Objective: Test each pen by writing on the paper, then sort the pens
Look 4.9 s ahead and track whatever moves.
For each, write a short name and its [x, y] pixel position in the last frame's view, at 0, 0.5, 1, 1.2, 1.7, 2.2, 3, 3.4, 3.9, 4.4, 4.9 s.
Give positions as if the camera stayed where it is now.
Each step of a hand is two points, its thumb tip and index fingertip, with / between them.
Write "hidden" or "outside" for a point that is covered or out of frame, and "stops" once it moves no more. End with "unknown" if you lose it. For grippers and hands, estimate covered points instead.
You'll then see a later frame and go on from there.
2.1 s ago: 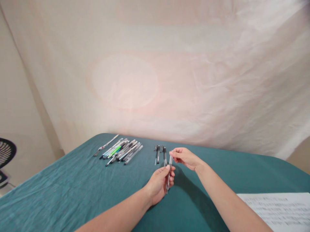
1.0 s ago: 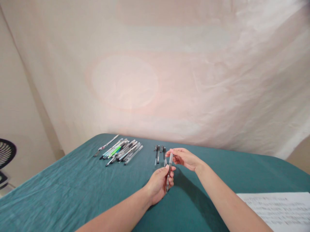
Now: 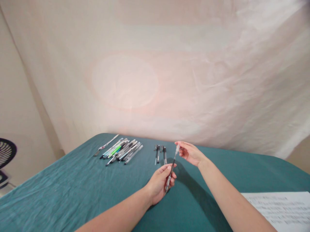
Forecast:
clear pen barrel: [169, 181] [169, 182] [169, 182] [168, 182] [168, 181] [170, 184] [169, 181] [169, 181] [170, 181] [171, 180] [171, 175]
frosted pen grip section: [178, 149] [172, 152] [169, 150] stops
black ink refill: [173, 163] [173, 163] [173, 163] [172, 162] [170, 165] [173, 165] [170, 164] [170, 165] [175, 159] [171, 157] [171, 157]
left hand: [171, 167]/[175, 166] [171, 166]/[175, 167] [171, 166]/[175, 167] [171, 166]/[174, 167] [170, 165]/[172, 167] [172, 167]/[175, 169] [170, 166]/[172, 167] [170, 166]/[172, 168] [171, 168]/[176, 168] [173, 171]/[174, 168] [167, 164]/[168, 164]
right hand: [179, 143]/[176, 144] [170, 148]/[172, 148] [168, 146]/[169, 150] [169, 148]/[170, 150] [172, 153]/[169, 158] [172, 153]/[173, 158] [172, 155]/[173, 159] [172, 163]/[171, 165] [176, 151]/[176, 153] [174, 154]/[173, 153] [174, 158]/[177, 161]

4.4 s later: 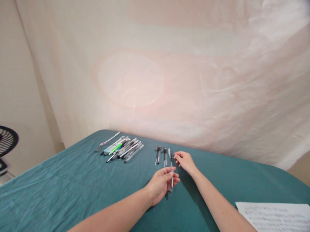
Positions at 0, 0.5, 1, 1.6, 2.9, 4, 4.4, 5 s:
clear pen barrel: [172, 182] [173, 177] [171, 174] [177, 160] [174, 159] stops
pale blue and white pen: hidden hidden hidden hidden hidden [183, 181] [174, 187] [171, 189]
small clear pen cap: hidden hidden hidden hidden hidden [184, 158] [179, 163] [180, 165]
left hand: [175, 173]/[175, 170] [169, 165]/[170, 166] [168, 164]/[167, 165] [163, 163]/[165, 165] [130, 150]/[131, 150] [188, 176]/[186, 172] [179, 168]/[183, 171] [179, 169]/[182, 173]
right hand: [175, 156]/[174, 155] [175, 160]/[178, 164] [169, 172]/[170, 175] [176, 160]/[179, 165] [180, 154]/[179, 159] [182, 154]/[180, 158] [179, 160]/[178, 165] [178, 163]/[181, 169]

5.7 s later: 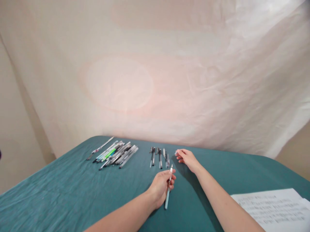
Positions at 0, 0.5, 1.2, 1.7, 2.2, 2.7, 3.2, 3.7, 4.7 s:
small clear pen cap: [177, 153] [171, 151] stops
right hand: [178, 150]/[176, 153] [170, 149]/[172, 151] [175, 151]/[175, 157] [170, 163]/[173, 169] [172, 164]/[170, 167] [172, 165]/[172, 169] stops

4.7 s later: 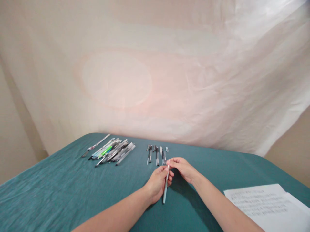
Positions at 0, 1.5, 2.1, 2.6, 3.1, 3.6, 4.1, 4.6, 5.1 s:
right hand: [168, 162]/[168, 167] [170, 155]/[170, 150] [172, 155]/[170, 152] [171, 154]/[169, 152] [169, 154]/[168, 153] [170, 154]/[169, 155] [169, 154]/[168, 155] [169, 160]/[168, 165] [179, 141]/[178, 144]

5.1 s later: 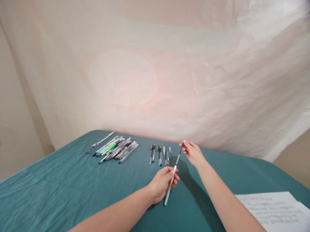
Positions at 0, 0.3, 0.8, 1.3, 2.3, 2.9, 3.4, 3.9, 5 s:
pale blue and white pen: [170, 186] [170, 186] [170, 185] [166, 163] [176, 159] [174, 156] stops
thin translucent ink refill: [179, 155] [177, 158] [172, 157] [171, 161] stops
translucent gray pen: hidden hidden hidden hidden hidden hidden [121, 151] [154, 155] [160, 180]
frosted pen cap: hidden hidden hidden hidden hidden hidden hidden [162, 142] [169, 162]
left hand: [176, 171]/[177, 172] [176, 170]/[177, 172] [175, 170]/[176, 171] [160, 152]/[163, 153] [145, 147]/[146, 144] [127, 147]/[126, 146] [129, 149]/[128, 147] [159, 152]/[161, 153] [170, 164]/[170, 171]
right hand: [183, 141]/[182, 145] [180, 146]/[180, 150] [175, 150]/[175, 149] [174, 155]/[176, 160] [175, 160]/[178, 163] [175, 156]/[177, 159] [177, 155]/[178, 158] [174, 147]/[173, 151] [169, 160]/[172, 165]

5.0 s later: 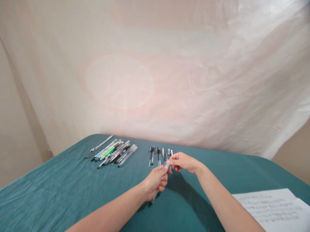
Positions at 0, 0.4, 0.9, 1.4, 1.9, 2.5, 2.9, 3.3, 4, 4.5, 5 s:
translucent gray pen: [159, 182] [159, 183] [159, 184] [161, 186] [161, 187] [169, 194] [168, 192] [170, 185] [158, 167] [156, 161] [157, 162]
frosted pen cap: [168, 164] [169, 166] [169, 165] [169, 166] [170, 165] [177, 154] [175, 151] stops
left hand: [169, 166]/[170, 172] [169, 167]/[170, 174] [169, 166]/[171, 173] [170, 169]/[172, 175] [172, 167]/[171, 176] [173, 178]/[177, 176] [172, 174]/[176, 175] [168, 170]/[171, 171] [153, 161]/[153, 162] [157, 162]/[156, 160] [161, 163]/[160, 163]
right hand: [168, 162]/[171, 167] [169, 164]/[173, 168] [169, 164]/[173, 168] [168, 164]/[170, 169] [168, 165]/[171, 170] [175, 151]/[180, 154] [173, 150]/[176, 151] [172, 150]/[174, 154] [171, 162]/[168, 178] [170, 164]/[169, 174] [173, 164]/[172, 173]

